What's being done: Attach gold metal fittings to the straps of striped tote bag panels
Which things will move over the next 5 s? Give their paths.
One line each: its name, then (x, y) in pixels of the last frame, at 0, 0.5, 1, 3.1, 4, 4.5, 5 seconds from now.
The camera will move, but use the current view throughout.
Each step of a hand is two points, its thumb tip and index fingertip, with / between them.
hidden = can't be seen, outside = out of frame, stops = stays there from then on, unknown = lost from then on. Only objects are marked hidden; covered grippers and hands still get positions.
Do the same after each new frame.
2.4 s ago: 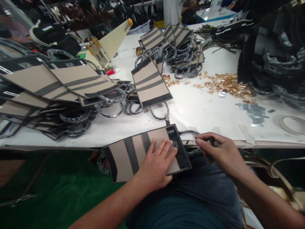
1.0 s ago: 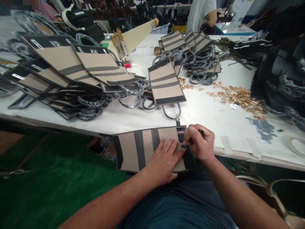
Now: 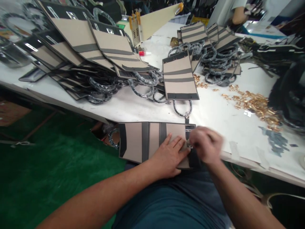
striped beige and black tote bag panel: (157, 144) (159, 146) (157, 150) (195, 165) (230, 205) (250, 227) (215, 171)
dark-handled metal hand tool: (196, 142) (209, 147) hidden (288, 160) (267, 173) (257, 179) (206, 133)
left hand: (180, 172)/(190, 151) (182, 174)/(190, 152) (152, 159)/(153, 135) (144, 113)/(153, 103) unknown
right hand: (206, 134)/(204, 146) (205, 136)/(204, 149) (299, 195)/(274, 195) (255, 142)/(243, 142) unknown

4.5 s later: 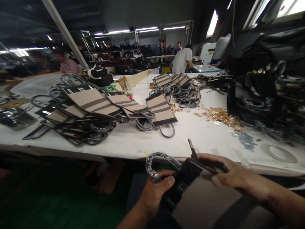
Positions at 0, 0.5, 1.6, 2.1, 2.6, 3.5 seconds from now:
striped beige and black tote bag panel: (219, 207) (203, 177) (204, 164) (202, 168) (204, 173) (209, 173)
dark-handled metal hand tool: (213, 167) (187, 145) (177, 148) (172, 146) (177, 147) (183, 147)
left hand: (175, 176)/(176, 176) (174, 167)/(174, 169) (174, 156)/(173, 161) (174, 159)/(173, 163) (173, 161)/(172, 163) (169, 160)/(168, 161)
right hand: (214, 181)/(195, 159) (184, 153)/(178, 148) (181, 141)/(181, 149) (166, 143)/(170, 153) unknown

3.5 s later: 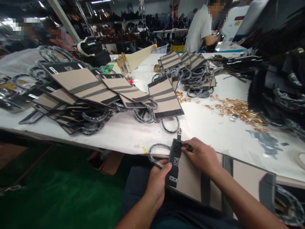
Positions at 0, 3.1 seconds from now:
right hand: (185, 147)/(182, 144) (265, 143)/(266, 142)

